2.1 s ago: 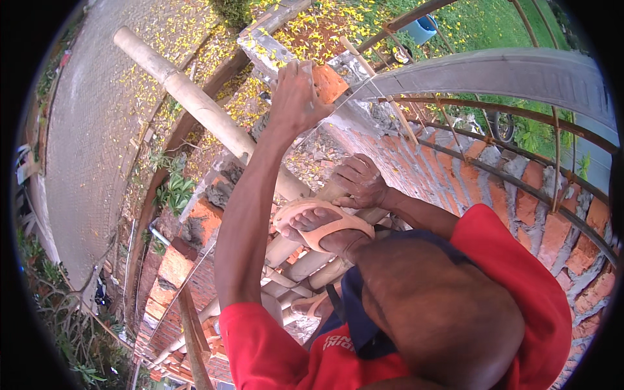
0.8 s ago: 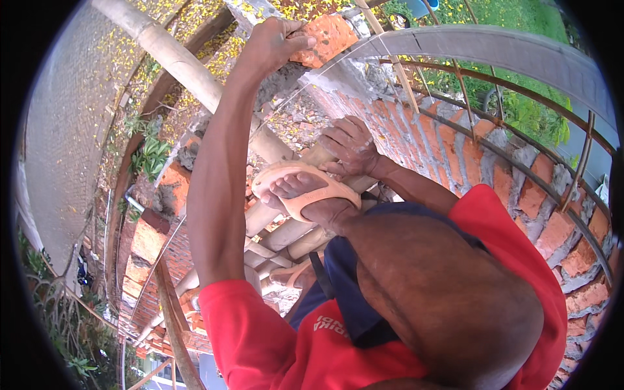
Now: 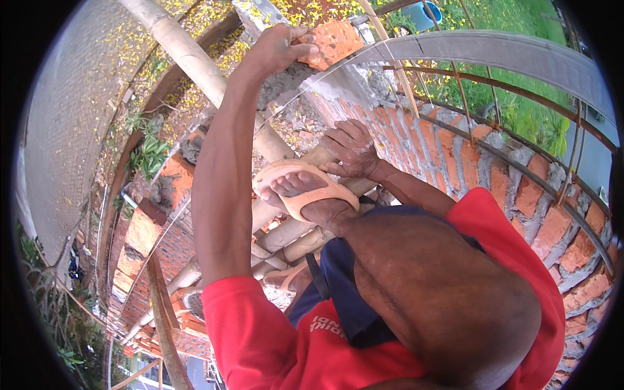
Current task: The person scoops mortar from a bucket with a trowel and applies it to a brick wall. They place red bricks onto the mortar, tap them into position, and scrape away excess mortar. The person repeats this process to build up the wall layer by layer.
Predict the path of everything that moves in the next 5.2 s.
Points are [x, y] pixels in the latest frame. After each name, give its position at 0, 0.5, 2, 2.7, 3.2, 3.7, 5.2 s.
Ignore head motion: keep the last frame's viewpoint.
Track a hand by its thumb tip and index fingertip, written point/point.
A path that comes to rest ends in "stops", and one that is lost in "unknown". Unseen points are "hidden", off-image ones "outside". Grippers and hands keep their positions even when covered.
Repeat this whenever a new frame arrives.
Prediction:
full red brick: hidden hidden hidden hidden [249, 316] [248, 81] [281, 74]
left hand: [316, 52]/[313, 38] [159, 172]/[138, 138] [204, 325]/[192, 333] [216, 331]/[198, 331] [261, 342]/[212, 304] [248, 114]/[217, 72] [281, 85]/[274, 50]
right hand: [323, 167]/[325, 140] [325, 164]/[328, 137] [340, 136]/[335, 118] [332, 144]/[326, 125] [330, 154]/[330, 132] [324, 164]/[328, 137] [322, 163]/[326, 137]

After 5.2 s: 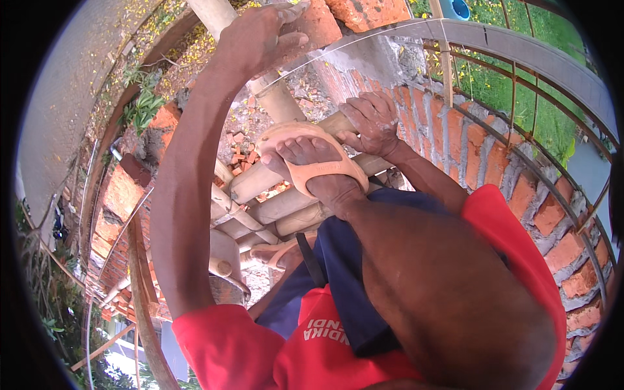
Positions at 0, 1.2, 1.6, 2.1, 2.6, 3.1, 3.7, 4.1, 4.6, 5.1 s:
full red brick: [310, 27] [291, 37] [295, 37] [285, 40] [280, 41] stops
trowel with wooden handle: [216, 265] [216, 265] [216, 265] [216, 265] [216, 265] [217, 270] outside outside outside outside
left hand: [309, 39]/outside [292, 27]/outside [283, 40]/[270, 25] [266, 29]/outside [81, 287]/[47, 254] [143, 355]/[126, 347] [338, 104]/[335, 60] [331, 68]/[321, 32] [334, 65]/[322, 29] [333, 63]/[320, 27]
right hand: [336, 133]/[345, 106] [241, 207]/[223, 193] [235, 239]/[208, 237] [238, 230]/[210, 231] [195, 228]/[167, 230] [275, 255]/[232, 231] outside outside outside outside

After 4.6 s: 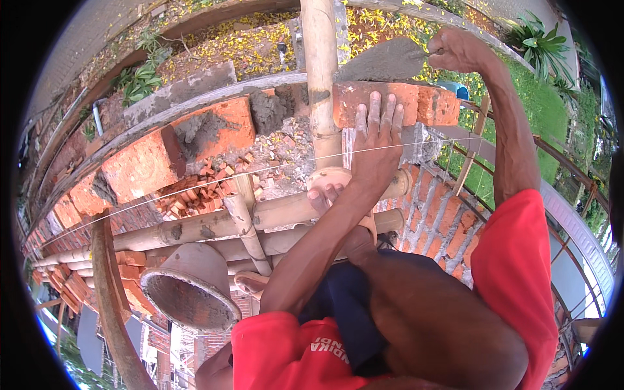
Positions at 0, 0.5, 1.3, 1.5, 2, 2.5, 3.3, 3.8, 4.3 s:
trowel with wooden handle: [409, 58] [410, 58] [475, 76] [491, 114] [355, 183] [306, 122] [332, 154] [433, 142] [436, 146]
left hand: [390, 138]/[397, 106] [389, 135]/[396, 104] [386, 130]/[396, 100] [385, 130]/[396, 99] [261, 147]/[264, 132] [234, 140]/[254, 121] [261, 148]/[262, 129] [343, 138]/[332, 109] [430, 127]/[425, 109]
right hand: [435, 60]/[449, 56] [431, 60]/[450, 55] [508, 100]/[517, 99] [516, 129]/[526, 128] [383, 215]/[388, 205] [308, 165]/[318, 151] [356, 189]/[347, 193] [418, 177]/[422, 166] [422, 182]/[423, 175]

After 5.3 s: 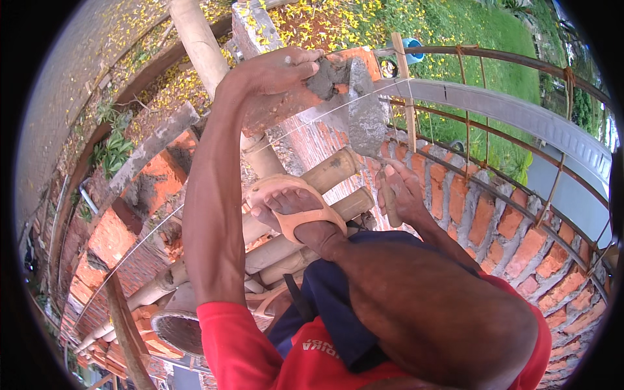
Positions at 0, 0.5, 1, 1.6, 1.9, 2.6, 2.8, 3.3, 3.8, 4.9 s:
trowel with wooden handle: [369, 132] [356, 131] [382, 144] [370, 104] [362, 109] [350, 111] [347, 113] [331, 155] [421, 103] [199, 284]
grey mortar bucket: [181, 322] [181, 322] [181, 322] [181, 322] [181, 322] [181, 322] [181, 322] [181, 322] [181, 322] [203, 309]
left hand: [320, 68]/[320, 56] [333, 46]/[316, 60] [259, 85]/[262, 71] [260, 76]/[249, 75] [258, 80]/[251, 75] [258, 83]/[253, 74] [256, 83]/[251, 75] [268, 85]/[269, 61] [177, 264]/[150, 209] [200, 361]/[209, 344]
right hand: [386, 164]/[372, 164] [378, 164]/[371, 160] [406, 176]/[407, 165] [388, 112]/[397, 115] [379, 118]/[392, 117] [371, 113]/[388, 115] [371, 119]/[385, 118] [375, 166]/[372, 153] [435, 135]/[443, 122] [226, 274]/[217, 270]

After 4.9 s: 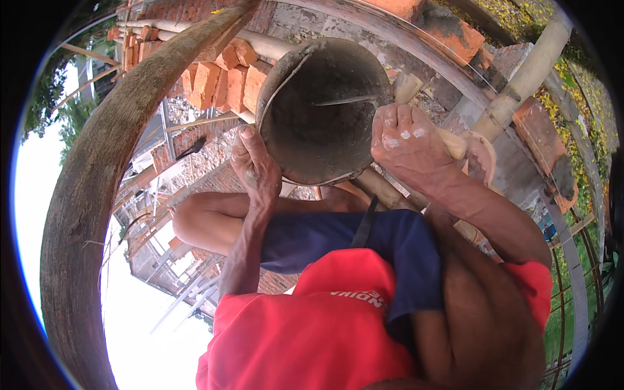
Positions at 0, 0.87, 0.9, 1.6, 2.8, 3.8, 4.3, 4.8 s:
trowel with wooden handle: [366, 99] [363, 151] [363, 150] [577, 206] [520, 177] [504, 207] [372, 82] [406, 85]
grey mortar bucket: [325, 111] [322, 117] [321, 116] [295, 111] [296, 110] [313, 113] [322, 111] [325, 113]
left hand: [244, 128]/[267, 132] [233, 135]/[263, 138] [232, 135]/[260, 139] [249, 140]/[222, 116] [255, 142]/[225, 113] [245, 135]/[245, 121] [247, 123]/[271, 116] [245, 127]/[273, 119]
right hand: [394, 130]/[397, 119] [385, 168]/[400, 174] [388, 168]/[403, 175] [569, 232]/[571, 239] [521, 202]/[522, 199] [506, 235]/[504, 235] [395, 122]/[400, 110] [427, 133]/[430, 120]

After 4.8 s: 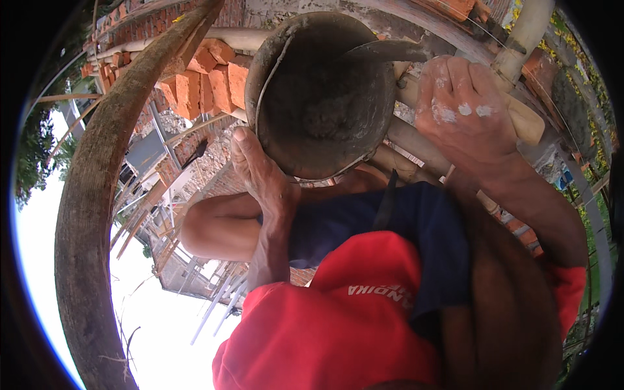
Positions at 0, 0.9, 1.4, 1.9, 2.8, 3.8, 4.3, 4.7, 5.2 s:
trowel with wooden handle: [405, 52] [376, 124] [544, 117] [584, 153] [523, 184] [541, 110] [453, 97] [425, 87] [360, 56]
grey mortar bucket: [320, 97] [319, 96] [305, 98] [307, 91] [299, 94] [302, 93] [310, 96] [323, 95] [320, 92]
left hand: [235, 134]/[264, 116] [238, 140]/[259, 119] [257, 129]/[232, 116] [268, 105]/[241, 91] [248, 117]/[224, 103] [244, 123]/[224, 107] [257, 138]/[239, 117] [237, 126]/[259, 111] [242, 128]/[253, 116]
right hand: [438, 102]/[439, 87] [409, 139]/[418, 136] [535, 165]/[541, 159] [570, 170]/[569, 157] [511, 200]/[502, 203] [531, 107]/[520, 101] [457, 100]/[449, 130] [457, 132]/[467, 117] [387, 98]/[390, 87]

